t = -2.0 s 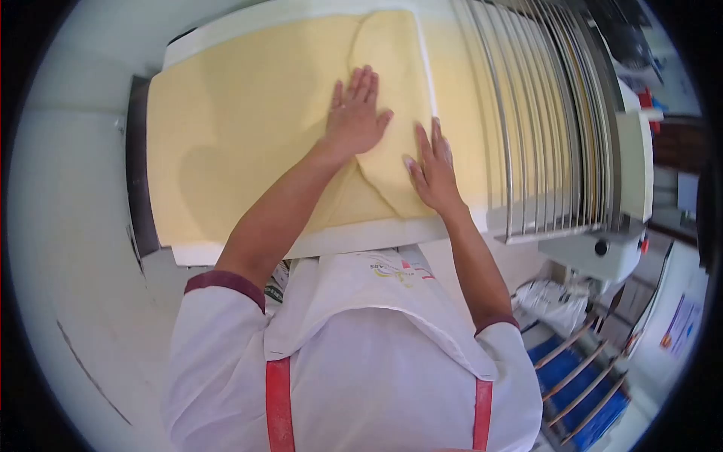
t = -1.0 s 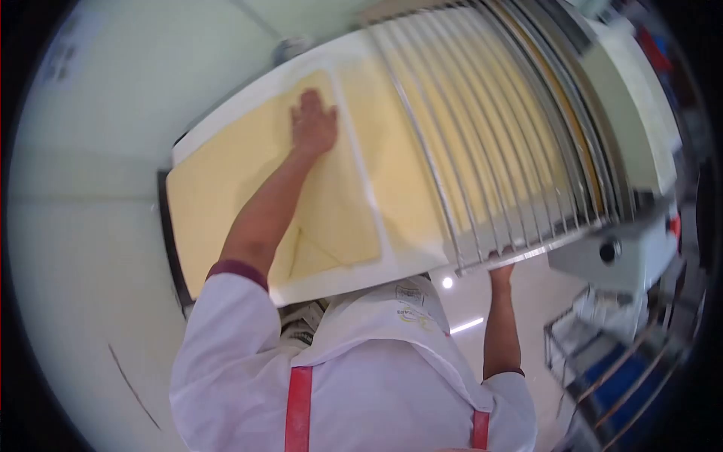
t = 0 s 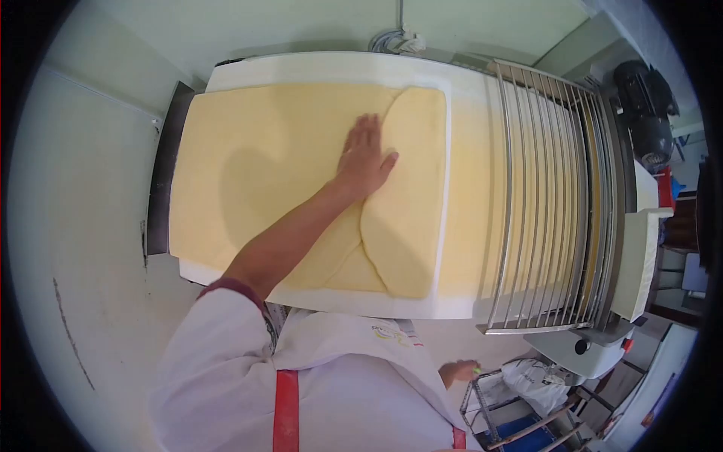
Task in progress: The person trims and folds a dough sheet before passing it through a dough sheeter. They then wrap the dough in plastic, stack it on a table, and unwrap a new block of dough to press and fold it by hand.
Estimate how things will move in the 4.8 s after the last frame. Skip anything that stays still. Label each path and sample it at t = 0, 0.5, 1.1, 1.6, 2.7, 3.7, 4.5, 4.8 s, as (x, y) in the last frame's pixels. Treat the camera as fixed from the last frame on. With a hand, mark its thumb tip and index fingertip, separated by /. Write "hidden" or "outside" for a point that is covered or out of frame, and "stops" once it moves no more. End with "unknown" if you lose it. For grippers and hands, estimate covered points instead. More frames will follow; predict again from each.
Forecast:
green-handled knife: (476, 371) (415, 131) (452, 145) (419, 146) (408, 109) (394, 129) (408, 178) (433, 155)
long dough strip: hidden hidden hidden hidden hidden (372, 123) (360, 143) (356, 131)
left hand: (393, 155)/(376, 117) (386, 122)/(395, 123) (382, 116)/(396, 119) (368, 119)/(371, 91) (390, 102)/(384, 101) (381, 122)/(366, 106) (365, 140)/(343, 118) (367, 145)/(339, 113)
right hand: (481, 361)/(477, 360) (390, 138)/(410, 139) (419, 148)/(434, 150) (397, 153)/(400, 144) (419, 106)/(410, 96) (407, 131)/(398, 122) (421, 175)/(408, 170) (440, 157)/(445, 139)

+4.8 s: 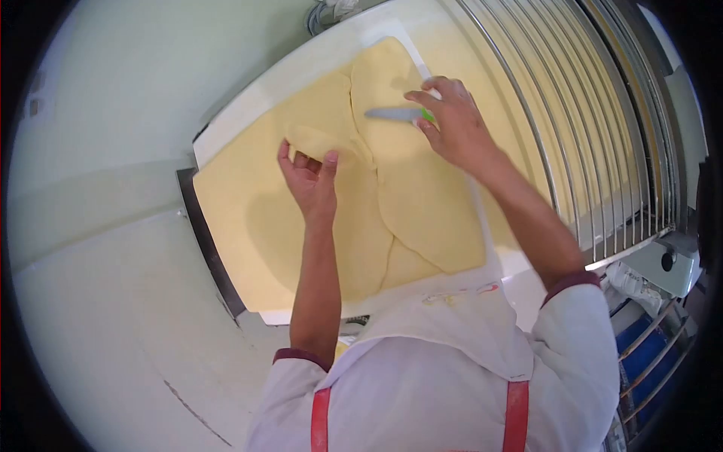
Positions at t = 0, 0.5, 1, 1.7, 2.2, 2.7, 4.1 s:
green-handled knife: (418, 114) (420, 120) (420, 120) (420, 120) (420, 120) (418, 123) (411, 130)
long dough strip: (320, 145) (397, 282) (387, 272) (383, 273) (386, 264) (345, 267) (316, 254)
left hand: (337, 153)/(295, 136) (397, 283)/(402, 271) (389, 284)/(387, 283) (380, 291)/(367, 289) (388, 262)/(380, 251) (338, 251)/(329, 246) (374, 206)/(355, 178)
right hand: (421, 118)/(414, 95) (391, 261)/(385, 244) (399, 247)/(389, 234) (396, 249)/(386, 238) (400, 250)/(391, 238) (430, 157)/(427, 137) (389, 206)/(385, 187)

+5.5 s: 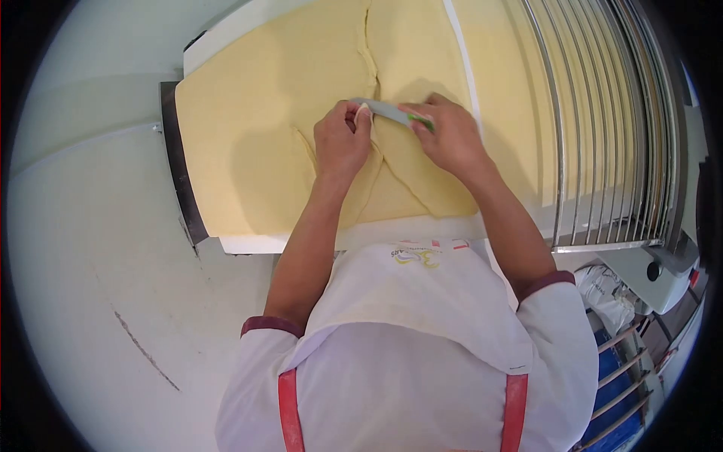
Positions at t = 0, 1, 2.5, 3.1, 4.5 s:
green-handled knife: (408, 119) (455, 118) hidden hidden (450, 127)
long dough strip: (304, 149) (304, 149) (304, 149) (304, 149) (346, 163)
small leaf-shaped dough scrap: (364, 116) (332, 131) hidden (300, 107) (300, 107)
left hand: (368, 110)/(362, 115) (321, 119)/(314, 120) (376, 35)/(351, 7) unknown
right hand: (416, 123)/(405, 108) (467, 130)/(458, 112) (378, 29)/outside (373, 53)/(374, 22) (457, 148)/(456, 127)

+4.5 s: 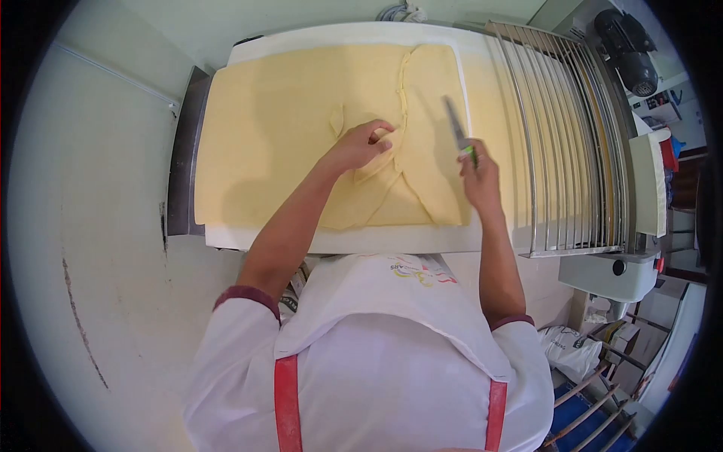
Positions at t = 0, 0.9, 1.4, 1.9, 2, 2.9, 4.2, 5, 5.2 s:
green-handled knife: (462, 142) (413, 158) (408, 154) (434, 171) stops
long dough strip: (375, 163) (391, 161) (390, 159) (391, 186) (399, 195) (412, 202) (408, 195) stops
small leaf-shaped dough scrap: (337, 120) (337, 120) (337, 120) (337, 120) (337, 120) (337, 120) (349, 122) (387, 209) (383, 206)
left hand: (390, 146)/(384, 139) (391, 152)/(383, 152) (388, 149)/(380, 149) (383, 176)/(378, 168) (392, 190)/(388, 182) (397, 203)/(405, 175) (355, 130)/(348, 115) (378, 228)/(378, 214) (374, 222)/(373, 209)
right hand: (465, 158)/(465, 144) (421, 167)/(417, 153) (415, 161)/(411, 149) (421, 197)/(425, 179) (406, 210)/(411, 195) (412, 218)/(419, 200) (438, 185)/(438, 176) (394, 202)/(396, 194) (390, 200)/(393, 193)

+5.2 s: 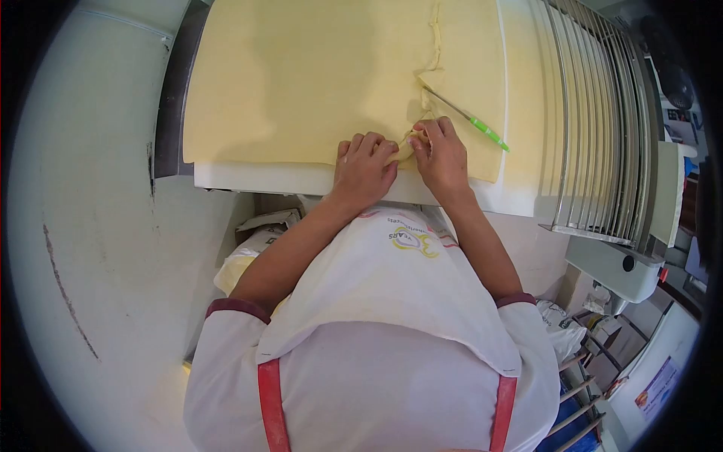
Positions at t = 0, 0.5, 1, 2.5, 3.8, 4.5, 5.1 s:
left hand: (394, 164)/(394, 150) (389, 165)/(393, 149) (413, 176)/(415, 133) (424, 203)/(438, 159) (499, 145)/(496, 101) (464, 79)/(445, 43) (413, 44)/(392, 16)
right hand: (415, 142)/(420, 133) (447, 126)/(439, 108) (444, 79)/(443, 66) (457, 166)/(460, 155) (538, 227)/(535, 223) (650, 271)/(648, 268) (672, 264)/(671, 257)

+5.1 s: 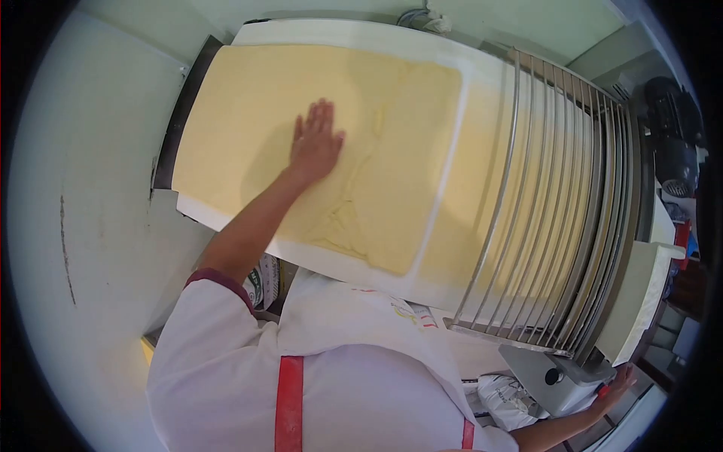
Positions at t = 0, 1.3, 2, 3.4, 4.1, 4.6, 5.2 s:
large yellow dough sheet: (316, 149) (324, 146) (338, 150) (364, 144) (399, 171) (392, 165) (392, 165)
left hand: (340, 132)/(327, 103) (185, 170)/(196, 166) (241, 60)/(245, 57) (449, 6)/(424, 13) (505, 84)/(484, 76) (481, 146)/(482, 110) (376, 135)/(369, 100)
right hand: (626, 375)/(628, 366) (191, 201)/(198, 168) (239, 203)/(246, 178) (348, 226)/(371, 195) (441, 254)/(465, 235) (654, 331)/(659, 322) (652, 356)/(656, 343)

